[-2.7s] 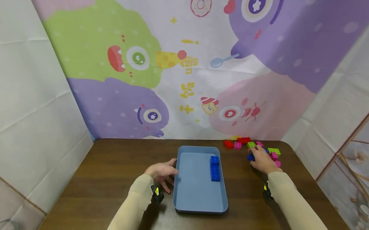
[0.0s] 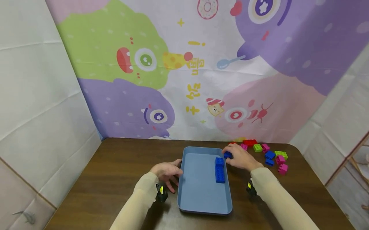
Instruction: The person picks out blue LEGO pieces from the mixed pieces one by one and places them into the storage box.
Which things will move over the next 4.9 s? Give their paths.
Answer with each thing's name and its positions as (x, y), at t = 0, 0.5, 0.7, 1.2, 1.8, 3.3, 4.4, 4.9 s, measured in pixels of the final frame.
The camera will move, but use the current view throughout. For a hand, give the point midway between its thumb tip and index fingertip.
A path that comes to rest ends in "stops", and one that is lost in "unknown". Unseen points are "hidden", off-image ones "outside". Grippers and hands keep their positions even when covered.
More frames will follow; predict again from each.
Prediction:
blue square LEGO brick: (228, 155) (225, 154) (223, 154) (220, 154) (218, 158) (219, 163) stops
right hand: (221, 155) (218, 153) (216, 153) (214, 153) (213, 155) (213, 161) (234, 151) (249, 154)

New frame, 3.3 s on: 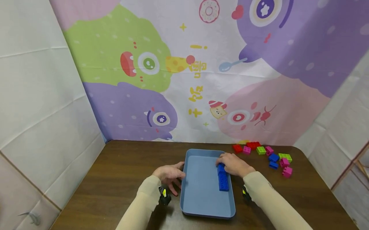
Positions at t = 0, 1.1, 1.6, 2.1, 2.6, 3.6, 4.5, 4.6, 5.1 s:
flat blue LEGO brick: (274, 165) (274, 165) hidden hidden hidden (267, 169) (249, 166) (248, 166) (239, 162)
right hand: (216, 163) (237, 153) (253, 156) (259, 162) (260, 163) (257, 167) (241, 163) (240, 163) (233, 160)

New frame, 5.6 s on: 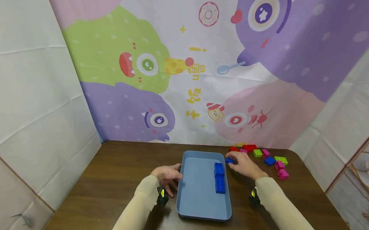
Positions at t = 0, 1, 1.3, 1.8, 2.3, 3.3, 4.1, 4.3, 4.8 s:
flat blue LEGO brick: (229, 160) (218, 159) (218, 159) (219, 161) (218, 163) stops
right hand: (223, 159) (213, 157) (214, 157) (214, 159) (214, 159) (215, 162) (216, 163) (215, 160) (237, 159)

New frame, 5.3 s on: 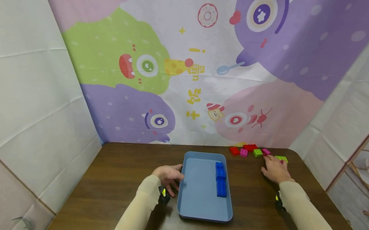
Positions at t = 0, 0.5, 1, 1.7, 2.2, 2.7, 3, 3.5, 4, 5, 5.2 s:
blue square LEGO brick: (269, 162) (268, 163) (267, 165) (263, 166) (259, 165) (251, 162) (246, 161) (238, 161) (228, 160) (214, 167) (214, 171)
right hand: (258, 161) (257, 162) (259, 160) (255, 163) (251, 163) (242, 159) (238, 158) (231, 158) (221, 159) (206, 165) (206, 168)

